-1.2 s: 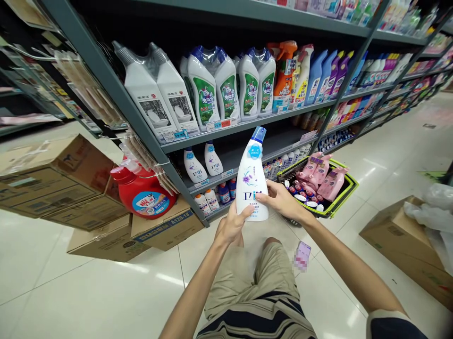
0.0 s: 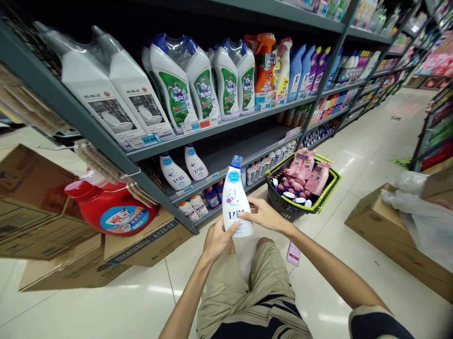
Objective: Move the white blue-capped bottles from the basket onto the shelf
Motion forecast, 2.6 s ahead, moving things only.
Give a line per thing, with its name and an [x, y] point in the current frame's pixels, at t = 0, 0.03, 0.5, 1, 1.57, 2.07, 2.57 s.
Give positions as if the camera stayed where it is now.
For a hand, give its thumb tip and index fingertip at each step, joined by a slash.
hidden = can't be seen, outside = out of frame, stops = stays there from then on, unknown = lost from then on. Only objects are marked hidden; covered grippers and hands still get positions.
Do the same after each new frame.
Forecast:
white bottle with blue cap: [236, 202] [237, 202] [237, 209] [237, 230] [239, 258] [229, 210] [229, 176]
right hand: [240, 216]/[235, 203] [241, 216]/[236, 204] [239, 221]/[237, 212] [238, 242]/[236, 232] [239, 271]/[239, 260] [225, 222]/[227, 216] [223, 187]/[226, 182]

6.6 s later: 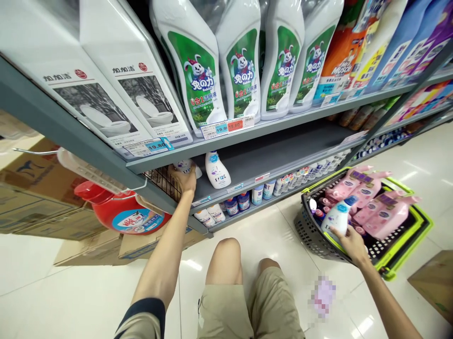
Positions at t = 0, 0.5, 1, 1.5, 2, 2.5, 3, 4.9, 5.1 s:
white bottle with blue cap: [186, 171] [185, 173] [274, 247] [333, 208] [321, 217] [319, 212] [319, 212] [319, 212] [325, 217]
white bottle with blue cap: [217, 170] [217, 170] [217, 170] [217, 170] [248, 169] [305, 201] [340, 222] stops
right hand: [331, 228]/[335, 225] [330, 227]/[328, 225] [266, 285]/[266, 248] [329, 219]/[333, 217] [324, 230]/[327, 212] unknown

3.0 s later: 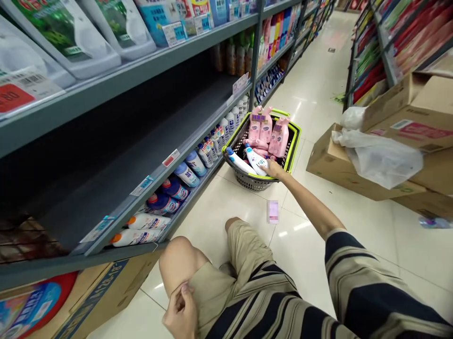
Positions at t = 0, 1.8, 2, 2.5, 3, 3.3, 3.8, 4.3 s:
white bottle with blue cap: [240, 163] [240, 163] [245, 165] [243, 164] [231, 155] [220, 169] [217, 166] [213, 169]
left hand: [188, 287]/[187, 283] [188, 282]/[191, 281] [186, 283]/[189, 282] [185, 283]/[188, 283] [208, 179]/[218, 166] [209, 194]/[213, 173] [208, 194]/[210, 172] [203, 194]/[205, 173]
right hand: [258, 167]/[265, 162] [256, 172]/[255, 166] [252, 173]/[252, 167] [250, 173]/[252, 168] [235, 164]/[233, 154] [233, 183]/[223, 158] [236, 185]/[224, 164] [229, 185]/[219, 162]

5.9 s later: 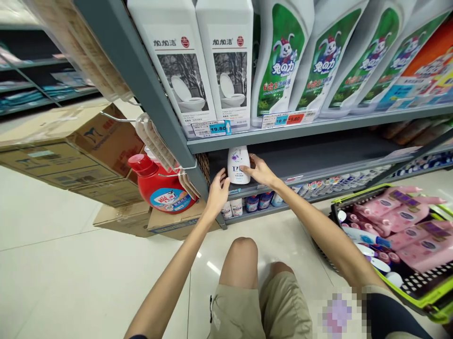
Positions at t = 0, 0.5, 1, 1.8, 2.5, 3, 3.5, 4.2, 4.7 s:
white bottle with blue cap: [239, 163] [223, 159] [223, 159] [222, 160] [222, 160] [222, 161] [222, 160] [222, 152] [222, 152]
left hand: [231, 178]/[227, 168] [240, 262]/[244, 262] [235, 242]/[239, 243] [213, 159]/[215, 160] [213, 158]/[216, 160] [213, 159]/[216, 160] [213, 163]/[215, 161] [235, 271]/[239, 283] [234, 319]/[236, 334]
right hand: [239, 168]/[240, 157] [224, 160]/[224, 147] unknown

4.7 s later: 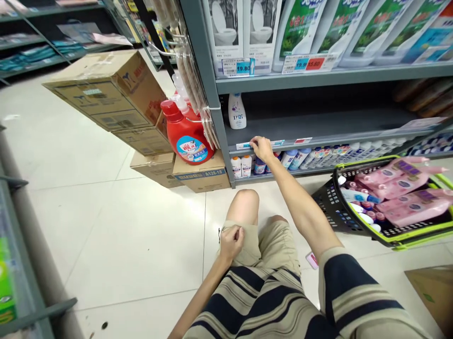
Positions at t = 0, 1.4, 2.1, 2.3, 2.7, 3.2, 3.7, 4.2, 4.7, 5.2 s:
white bottle with blue cap: [356, 196] [356, 196] [370, 191] [374, 189] [385, 185] [441, 207] outside outside outside [400, 186]
left hand: [241, 228]/[241, 237] [244, 215]/[243, 221] [270, 210]/[267, 216] [276, 218]/[271, 226] [255, 213]/[254, 217] [390, 208]/[381, 197] [444, 252]/[425, 222] outside/[451, 221] [451, 244]/[439, 221] [374, 209]/[370, 192]
right hand: [251, 141]/[250, 142] [367, 203]/[367, 199] unknown

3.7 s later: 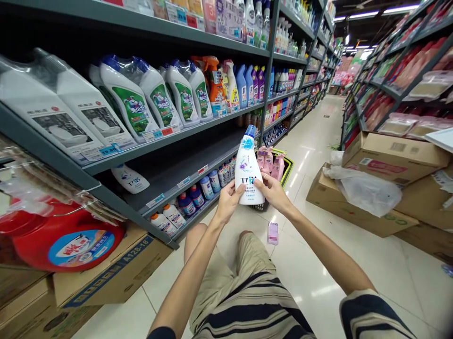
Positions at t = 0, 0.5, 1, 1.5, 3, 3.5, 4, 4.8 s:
white bottle with blue cap: [248, 171] [248, 165] [248, 166] [229, 170] [140, 186] stops
left hand: [246, 185]/[247, 178] [243, 179]/[246, 173] [243, 180]/[247, 175] [226, 186]/[229, 179] [151, 213]/[156, 210] unknown
right hand: [255, 181]/[251, 175] [255, 175]/[251, 168] [255, 178]/[250, 169] [237, 182]/[232, 174] [144, 189]/[142, 184] [148, 197]/[146, 188] [151, 197]/[150, 189] [151, 197]/[149, 191]

